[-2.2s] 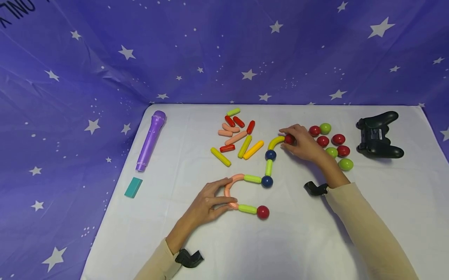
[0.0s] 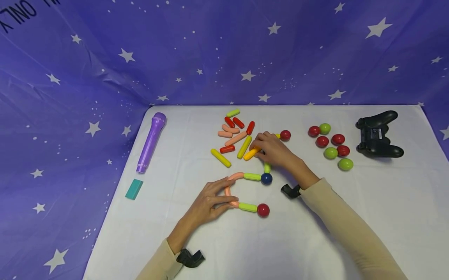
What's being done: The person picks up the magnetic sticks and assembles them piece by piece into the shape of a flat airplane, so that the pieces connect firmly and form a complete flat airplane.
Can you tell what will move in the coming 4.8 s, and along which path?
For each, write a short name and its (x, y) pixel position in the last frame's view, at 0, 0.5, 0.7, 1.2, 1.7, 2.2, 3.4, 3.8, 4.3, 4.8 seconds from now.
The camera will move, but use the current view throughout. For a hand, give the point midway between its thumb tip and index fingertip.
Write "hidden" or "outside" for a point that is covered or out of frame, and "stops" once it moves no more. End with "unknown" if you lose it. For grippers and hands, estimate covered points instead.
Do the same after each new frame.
long orange-yellow magnetic stick: (253, 152) (272, 138) (291, 150) (290, 151) (288, 153) (288, 154) (288, 155) (290, 160) stops
left hand: (235, 205) (235, 205) (235, 205) (234, 205) (235, 205) (235, 205) (268, 174) (267, 173) (267, 173) (234, 143)
right hand: (251, 153) (272, 140) (290, 146) (291, 148) (292, 137) (285, 136) (287, 137) (289, 141) stops

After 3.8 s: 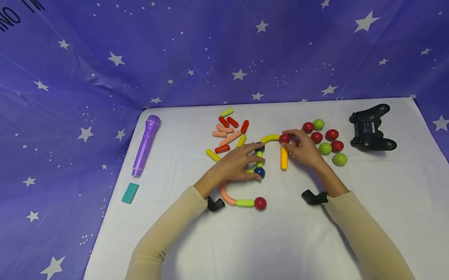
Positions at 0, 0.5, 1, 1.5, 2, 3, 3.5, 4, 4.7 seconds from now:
long orange-yellow magnetic stick: (284, 157) (284, 157) (285, 156) (284, 156) (286, 156) (283, 145) stops
short red magnetic stick: (222, 149) (222, 149) (222, 149) (223, 150) (265, 162) (271, 172) stops
green magnetic ball: (340, 159) (340, 159) (340, 159) (340, 159) (340, 159) (340, 159) (300, 172) (284, 172) (284, 171)
left hand: (262, 172) (261, 172) (228, 143) (220, 150) (261, 164) (269, 173) stops
right hand: (283, 139) (283, 139) (282, 140) (283, 144) (282, 148) (336, 156) (302, 173) (280, 172) (279, 173)

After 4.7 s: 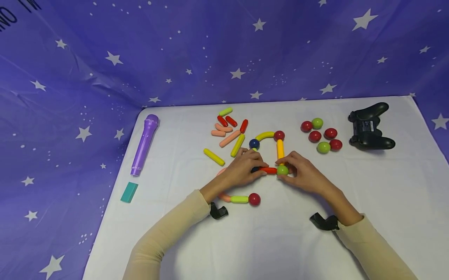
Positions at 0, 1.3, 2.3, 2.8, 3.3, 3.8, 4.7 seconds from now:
magnetic stick and ball assembly: (255, 169) (253, 160) stops
short red magnetic stick: (269, 170) (269, 159) stops
green magnetic ball: (282, 170) (282, 159) stops
short red magnetic stick: (244, 126) (244, 126) (244, 126) (244, 126) (248, 127) (242, 123) (257, 203)
long yellow magnetic stick: (238, 145) (238, 145) (232, 141) (235, 138) hidden hidden (227, 141)
left hand: (267, 172) (229, 190) (226, 156) (233, 144) (248, 128) (240, 124) (261, 209)
right hand: (277, 172) (278, 162) stops

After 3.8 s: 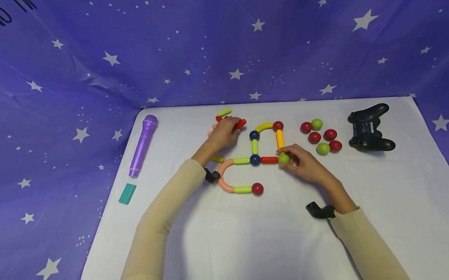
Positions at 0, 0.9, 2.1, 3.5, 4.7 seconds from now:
short red magnetic stick: (241, 124) (255, 206) (254, 204) stops
green magnetic ball: (323, 149) (323, 149) (323, 148) (260, 219) (258, 221)
left hand: (239, 125) (260, 211) (257, 205) (254, 202) (215, 158)
right hand: (279, 160) (278, 160) (324, 147) (259, 216) (266, 197)

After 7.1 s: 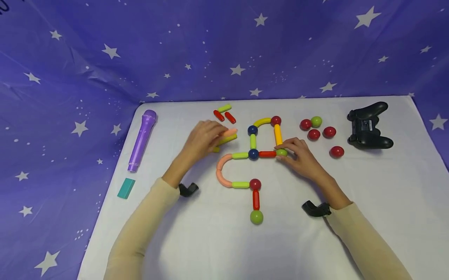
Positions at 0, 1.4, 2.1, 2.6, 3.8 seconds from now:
curved pink magnetic stick: (229, 132) (265, 224) stops
red magnetic ball: (337, 152) (337, 152) (337, 152) (337, 152) (331, 160)
left hand: (225, 137) (264, 222) stops
right hand: (276, 154) (276, 149) (278, 149) (278, 150) (323, 159)

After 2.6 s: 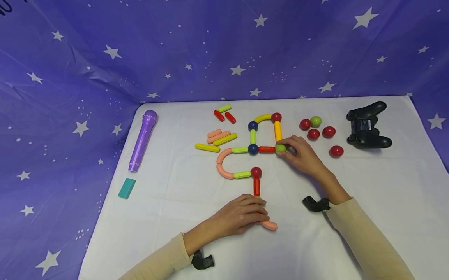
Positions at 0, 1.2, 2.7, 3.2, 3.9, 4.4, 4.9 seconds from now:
red magnetic ball: (336, 151) (331, 160) (284, 224) stops
long yellow magnetic stick: (208, 148) (208, 148) (208, 148) (210, 148) (207, 152) (272, 182) (281, 194)
left hand: (264, 222) (264, 221) (263, 220) (211, 152) (206, 157) (272, 188) (280, 202)
right hand: (278, 149) (322, 159) (282, 227) (282, 229) stops

